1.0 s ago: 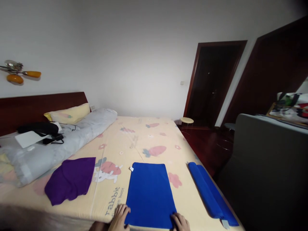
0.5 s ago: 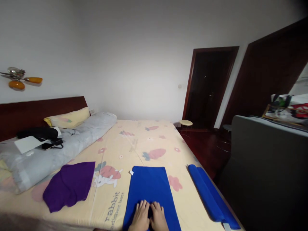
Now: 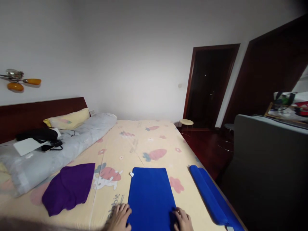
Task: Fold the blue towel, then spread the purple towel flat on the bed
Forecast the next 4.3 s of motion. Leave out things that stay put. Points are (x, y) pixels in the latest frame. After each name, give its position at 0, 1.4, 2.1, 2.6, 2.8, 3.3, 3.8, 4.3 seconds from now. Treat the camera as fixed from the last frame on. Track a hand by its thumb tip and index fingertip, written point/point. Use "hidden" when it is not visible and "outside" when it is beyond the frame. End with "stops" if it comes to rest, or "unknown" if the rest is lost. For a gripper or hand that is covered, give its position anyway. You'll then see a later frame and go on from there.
blue towel with white tag: (151, 198) (151, 198) (151, 198) (151, 197) (151, 196) (151, 196) (152, 192) (151, 190)
left hand: (127, 225)/(132, 213) (137, 208)/(142, 197) (146, 200)/(150, 187) (127, 204)/(133, 193) (140, 194)/(143, 182) (134, 196)/(137, 187) (148, 189)/(151, 177) (135, 185)/(139, 176)

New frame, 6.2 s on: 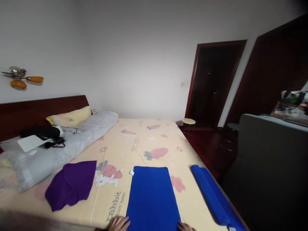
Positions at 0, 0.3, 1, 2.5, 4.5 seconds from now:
blue towel with white tag: hidden (152, 198) (152, 191) (151, 193) (151, 197)

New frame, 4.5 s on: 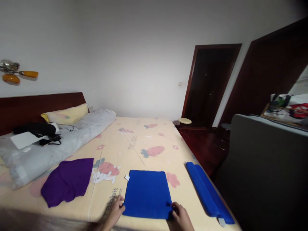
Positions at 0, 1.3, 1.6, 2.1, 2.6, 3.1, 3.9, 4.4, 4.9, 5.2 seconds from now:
blue towel with white tag: (148, 193) (148, 193) (147, 196) (148, 193) (148, 192) (148, 192) (147, 200) stops
left hand: (120, 209)/(124, 203) (122, 217)/(129, 211) (120, 216)/(125, 212) (129, 206)/(134, 200) (134, 211)/(139, 200) (121, 213)/(129, 201) (127, 207)/(132, 194) (135, 212)/(141, 202) (119, 212)/(128, 199) (120, 217)/(131, 203)
right hand: (174, 212)/(170, 207) (174, 221)/(168, 212) (174, 217)/(170, 211) (166, 208)/(162, 200) (160, 210)/(155, 203) (170, 213)/(164, 203) (167, 207)/(162, 199) (156, 214)/(151, 204) (170, 213)/(165, 201) (171, 219)/(165, 205)

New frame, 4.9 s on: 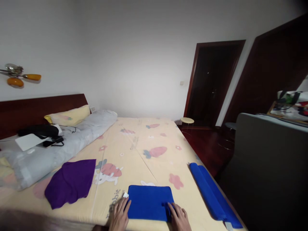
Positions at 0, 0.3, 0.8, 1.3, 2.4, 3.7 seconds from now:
left hand: (122, 214)/(131, 200) (123, 219)/(133, 204) (124, 213)/(132, 203) (140, 204)/(145, 192) (128, 203)/(133, 194) (144, 205)/(149, 192)
right hand: (173, 215)/(168, 203) (175, 221)/(168, 206) (174, 214)/(171, 209) (158, 205)/(155, 195) (168, 201)/(166, 194) (152, 203)/(148, 192)

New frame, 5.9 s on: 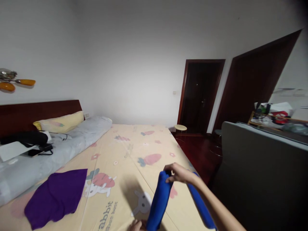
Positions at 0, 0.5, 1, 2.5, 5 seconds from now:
blue towel with white tag: (160, 200) (190, 155) (203, 193) hidden hidden
right hand: (166, 184)/(164, 175) (202, 162)/(196, 156) (220, 224)/(218, 213) unknown

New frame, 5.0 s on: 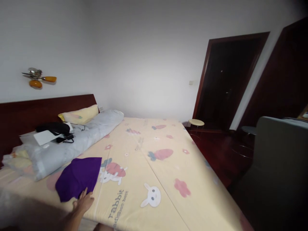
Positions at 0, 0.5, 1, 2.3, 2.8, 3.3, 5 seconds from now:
purple towel: (79, 177) (83, 174) (131, 192) (138, 198) (149, 202) (166, 188) (161, 147)
left hand: (89, 199)/(92, 194) (101, 173)/(101, 171) (158, 186)/(158, 189) (162, 214)/(158, 214) (142, 192)/(145, 190) (122, 164)/(123, 161) (113, 135)/(113, 133)

